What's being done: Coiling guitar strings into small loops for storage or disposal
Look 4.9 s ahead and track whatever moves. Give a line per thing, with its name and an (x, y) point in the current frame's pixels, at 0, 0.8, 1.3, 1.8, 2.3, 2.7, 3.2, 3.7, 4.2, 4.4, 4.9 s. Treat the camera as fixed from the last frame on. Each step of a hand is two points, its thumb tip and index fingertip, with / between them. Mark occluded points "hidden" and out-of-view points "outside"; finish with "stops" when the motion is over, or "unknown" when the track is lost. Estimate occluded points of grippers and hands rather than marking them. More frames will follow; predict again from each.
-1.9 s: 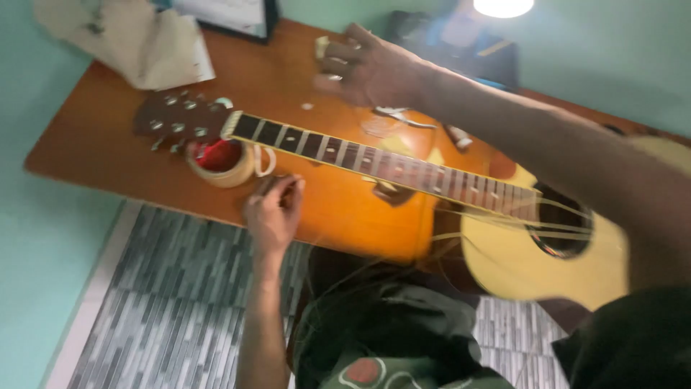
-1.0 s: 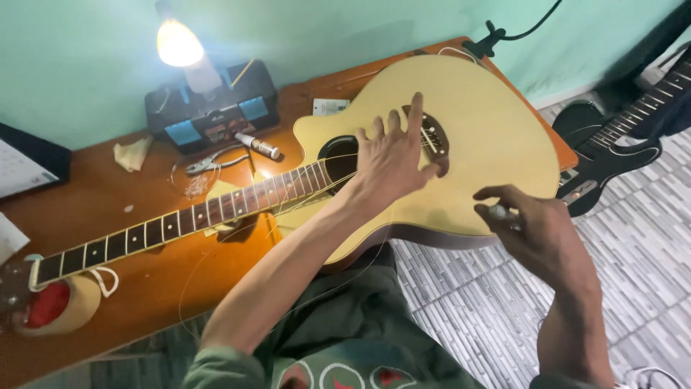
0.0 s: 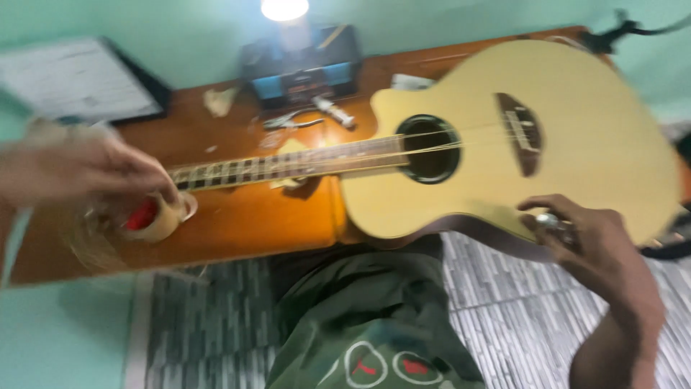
clear-handled screwdriver: (554, 225) (552, 254) (534, 258) (529, 265) (527, 267) (508, 264) (336, 149) (325, 171) (317, 188) (305, 188) (279, 202)
bronze guitar string: hidden hidden hidden hidden (413, 139) (282, 122) (219, 121) (223, 155) (254, 207) (261, 214) (292, 229)
bunch of loose guitar strings: (238, 177) (243, 134) stops
left hand: (161, 186)/(175, 214) (214, 136)/(219, 114) (510, 157)/(524, 151) (515, 127)/(512, 138) (417, 146)/(416, 149) (174, 115)/(175, 114) (106, 119)/(104, 122) (147, 191)/(162, 190) (262, 226)/(268, 215) (274, 229)/(278, 218) (302, 232)/(309, 224)
right hand: (527, 230)/(521, 215) (521, 264)/(515, 235) (499, 264)/(492, 240) (505, 276)/(500, 249) (505, 279)/(499, 253) (489, 278)/(479, 254) (320, 147)/(310, 106) (301, 151)/(280, 136) (289, 219)/(282, 223) (285, 222)/(276, 214) (316, 252)/(305, 250)

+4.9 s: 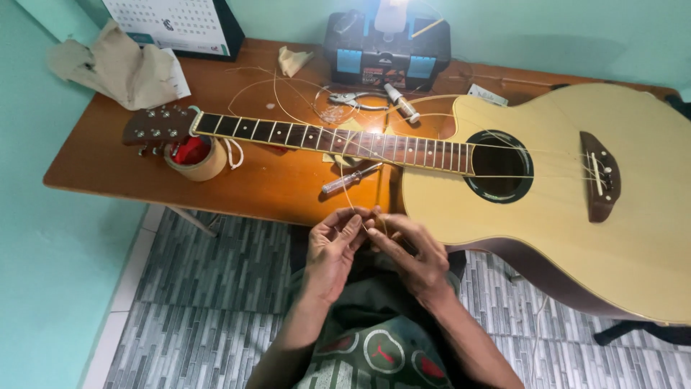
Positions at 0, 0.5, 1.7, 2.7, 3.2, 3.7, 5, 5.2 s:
bronze guitar string: (354, 209) (370, 222) (389, 236) (373, 246) (374, 248) (376, 249) (369, 242) (368, 238)
left hand: (360, 214)/(367, 208) (370, 225)/(374, 219) (394, 231)/(398, 228) (378, 245)/(390, 252) (383, 252)/(393, 261) (381, 254)/(393, 263) (367, 239)/(379, 255) (366, 241)/(380, 251)
right hand: (376, 238)/(367, 233) (383, 221)/(379, 213) (386, 215)/(382, 209) (382, 227)/(382, 243) (385, 225)/(388, 251) (395, 227)/(388, 252) (382, 225)/(374, 229) (381, 230)/(367, 229)

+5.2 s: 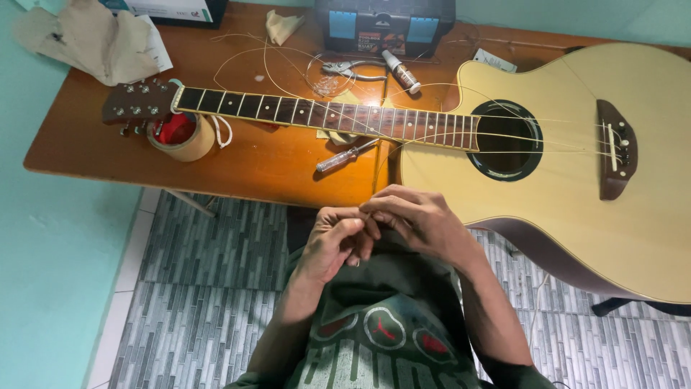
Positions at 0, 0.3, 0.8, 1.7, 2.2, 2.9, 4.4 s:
bronze guitar string: (363, 220) (367, 224) (369, 225) (382, 227) (385, 227) (382, 225) (375, 231)
left hand: (361, 223)/(375, 233) (367, 226)/(382, 233) (369, 225)/(385, 227) (375, 241)/(403, 234) (380, 238)/(395, 239) (372, 227)/(397, 225) (365, 220)/(390, 230)
right hand: (376, 212)/(361, 211) (382, 216)/(370, 217) (383, 211)/(380, 217) (386, 207)/(383, 211) (385, 207)/(384, 214) (390, 204)/(380, 206) (387, 208)/(375, 218)

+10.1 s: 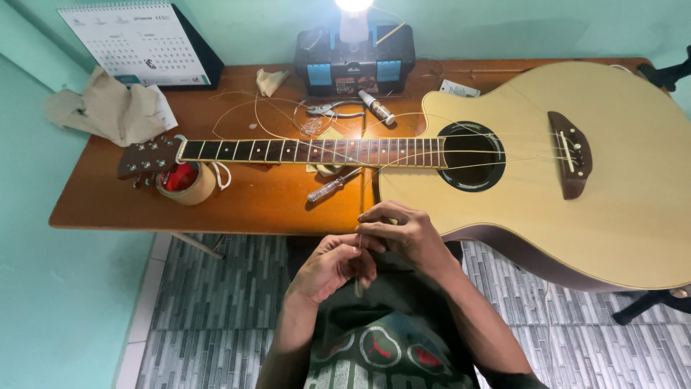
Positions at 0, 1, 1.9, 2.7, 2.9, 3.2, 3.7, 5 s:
bronze guitar string: (360, 251) (358, 258) (365, 251) (362, 251) (366, 252) (364, 256) (361, 249) (369, 240)
left hand: (359, 250)/(380, 247) (363, 253)/(380, 249) (368, 256)/(388, 254) (363, 245)/(383, 251) (370, 248)/(392, 253) (363, 247)/(383, 251) (364, 240)/(375, 246) (369, 241)/(385, 248)
right hand: (373, 221)/(355, 233) (369, 228)/(355, 240) (369, 221)/(360, 234) (367, 223)/(360, 217) (364, 229)/(364, 225) (363, 238)/(368, 238) (365, 236)/(368, 231) (366, 229)/(371, 224)

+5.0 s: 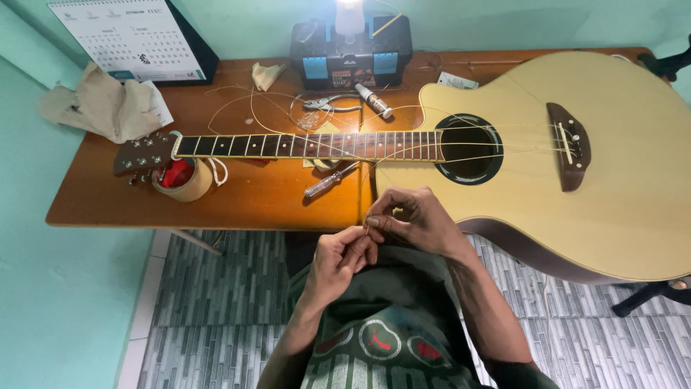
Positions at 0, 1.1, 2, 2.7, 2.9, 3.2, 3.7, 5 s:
left hand: (367, 236)/(383, 242) (360, 229)/(374, 227) (367, 248)/(387, 245) (366, 233)/(381, 235) (366, 234)/(382, 239) (362, 237)/(379, 241) (367, 239)/(378, 248) (373, 247)/(385, 254)
right hand: (363, 223)/(368, 219) (365, 218)/(361, 208) (369, 219)/(366, 223) (362, 224)/(359, 210) (359, 225)/(357, 218) (361, 221)/(362, 220) (361, 227)/(364, 225) (364, 233)/(370, 233)

